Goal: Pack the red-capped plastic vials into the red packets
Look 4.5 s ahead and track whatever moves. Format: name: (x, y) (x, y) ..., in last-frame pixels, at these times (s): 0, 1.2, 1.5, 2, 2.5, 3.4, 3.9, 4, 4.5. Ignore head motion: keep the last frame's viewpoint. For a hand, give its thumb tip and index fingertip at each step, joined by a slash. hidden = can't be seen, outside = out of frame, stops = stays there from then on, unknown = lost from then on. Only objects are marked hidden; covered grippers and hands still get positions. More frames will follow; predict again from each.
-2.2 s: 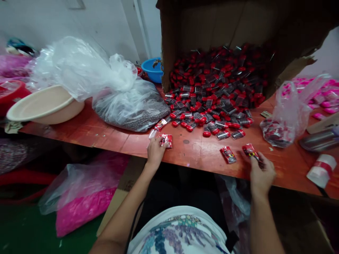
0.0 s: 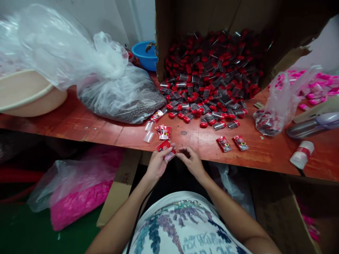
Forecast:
bunch of empty red packets: (166, 150) (168, 143) (172, 139) (171, 142) (174, 139) (174, 140) (179, 143) (177, 142) (182, 143)
red-capped plastic vial: hidden (196, 126) (201, 142) (189, 146) stops
left hand: (172, 149)/(171, 143) (173, 141)/(173, 137) (178, 139)/(175, 137) (177, 137)/(175, 136) (183, 141)/(179, 137) (187, 144)/(184, 138) (192, 148)/(189, 144) (190, 146)/(187, 142) (194, 146)/(192, 143)
right hand: (179, 155)/(178, 154) (194, 127)/(195, 126) (196, 143)/(200, 143) (189, 151)/(190, 141) (190, 150)/(188, 141) (193, 149)/(192, 142) (194, 151)/(194, 143) (192, 151)/(192, 143) (196, 151)/(194, 141)

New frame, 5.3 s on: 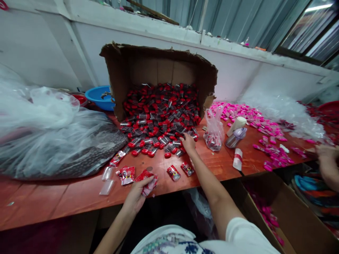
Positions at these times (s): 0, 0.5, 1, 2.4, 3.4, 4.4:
bunch of empty red packets: (147, 181) (149, 170) (148, 184) (138, 194) (133, 192) (134, 185)
red-capped plastic vial: hidden (171, 152) (162, 173) (156, 183) (157, 182) (154, 188)
left hand: (153, 178)/(152, 175) (154, 168)/(152, 164) (157, 183)/(155, 179) (149, 191)/(146, 189) (134, 182)/(133, 181) (146, 187)/(140, 180)
right hand: (182, 138)/(183, 133) (177, 154)/(175, 151) (170, 168)/(169, 162) (151, 193)/(151, 187) (157, 188)/(156, 175) (152, 195)/(151, 181)

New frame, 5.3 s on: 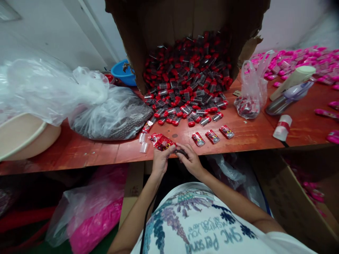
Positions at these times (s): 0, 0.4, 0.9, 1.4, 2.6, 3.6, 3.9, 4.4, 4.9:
bunch of empty red packets: (163, 144) (164, 145) (163, 146) (161, 143) (167, 144) (170, 147) (175, 150) (177, 146) (164, 143)
red-capped plastic vial: (179, 150) (181, 148) (182, 148) (181, 150) (181, 147) (184, 148) (194, 140) (220, 134) (220, 134)
left hand: (174, 146)/(170, 144) (173, 145)/(168, 139) (172, 143)/(168, 142) (171, 142)/(167, 139) (180, 148)/(176, 145) (180, 148)/(178, 146) (182, 148)/(181, 144) (183, 147)/(181, 144) (169, 140)/(166, 139)
right hand: (179, 154)/(176, 144) (182, 153)/(179, 144) (183, 153)/(180, 144) (181, 154)/(177, 146) (182, 153)/(184, 148) (183, 152)/(181, 144) (197, 145)/(197, 139) (185, 146)/(184, 140) (187, 128)/(181, 124)

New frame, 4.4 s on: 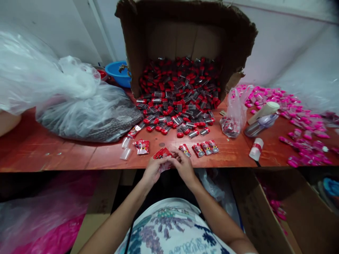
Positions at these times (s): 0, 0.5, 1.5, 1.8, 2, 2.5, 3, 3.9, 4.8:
bunch of empty red packets: (163, 157) (150, 152) (143, 153) (144, 152) (143, 153) (143, 151) (146, 149) (149, 148) (150, 151)
red-capped plastic vial: hidden hidden (158, 154) (159, 155) (159, 156) (161, 157) (161, 154) (167, 154) (171, 152)
left hand: (170, 158)/(168, 155) (156, 149)/(153, 148) (148, 147)/(146, 146) (150, 148)/(148, 147) (151, 148)/(148, 147) (155, 152)/(150, 147) (158, 153)/(155, 150) (160, 154)/(155, 145) (152, 146)/(152, 146)
right hand: (172, 158)/(172, 151) (176, 139)/(171, 135) (159, 153)/(157, 147) (161, 155)/(160, 148) (160, 156)/(161, 150) (158, 160)/(156, 152) (161, 158)/(159, 149) (163, 158)/(163, 152) (170, 155)/(170, 149)

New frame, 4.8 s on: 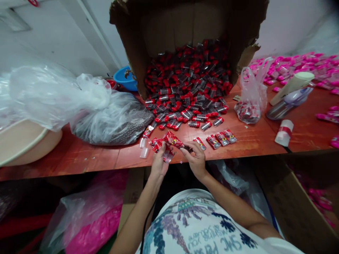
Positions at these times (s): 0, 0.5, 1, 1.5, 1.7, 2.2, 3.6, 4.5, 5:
bunch of empty red packets: (164, 148) (163, 148) (164, 147) (166, 149) (165, 148) (167, 146) (168, 147) (177, 148) (185, 149)
red-capped plastic vial: (184, 147) (181, 151) (181, 150) (180, 150) (181, 149) (184, 149) (183, 150) (188, 148) (194, 148)
left hand: (165, 143)/(165, 143) (174, 148)/(169, 145) (176, 151)/(169, 139) (179, 151)/(173, 147) (177, 150)/(172, 147) (180, 148)/(170, 144) (182, 150)/(175, 144) (185, 148)/(183, 151) (195, 151)/(191, 153)
right hand: (184, 149)/(183, 144) (180, 154)/(178, 149) (180, 154)/(180, 149) (182, 152)/(182, 147) (181, 153)/(180, 143) (182, 153)/(182, 145) (181, 155)/(183, 145) (188, 156)/(190, 144) (196, 156)/(198, 150)

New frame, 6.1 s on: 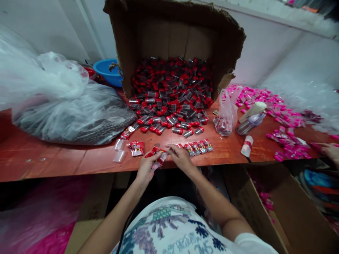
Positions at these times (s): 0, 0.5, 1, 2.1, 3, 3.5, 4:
bunch of empty red packets: (157, 157) (153, 156) (149, 155) (148, 151) (161, 160) (160, 158) (153, 155)
red-capped plastic vial: (188, 133) (189, 133) (164, 154) (163, 156) (174, 149) (186, 150) (186, 150)
right hand: (171, 148)/(168, 144) (185, 135)/(186, 130) (162, 159)/(162, 147) (161, 162)/(164, 150) (178, 156)/(179, 151) (169, 156)/(168, 149) (161, 149)/(159, 145)

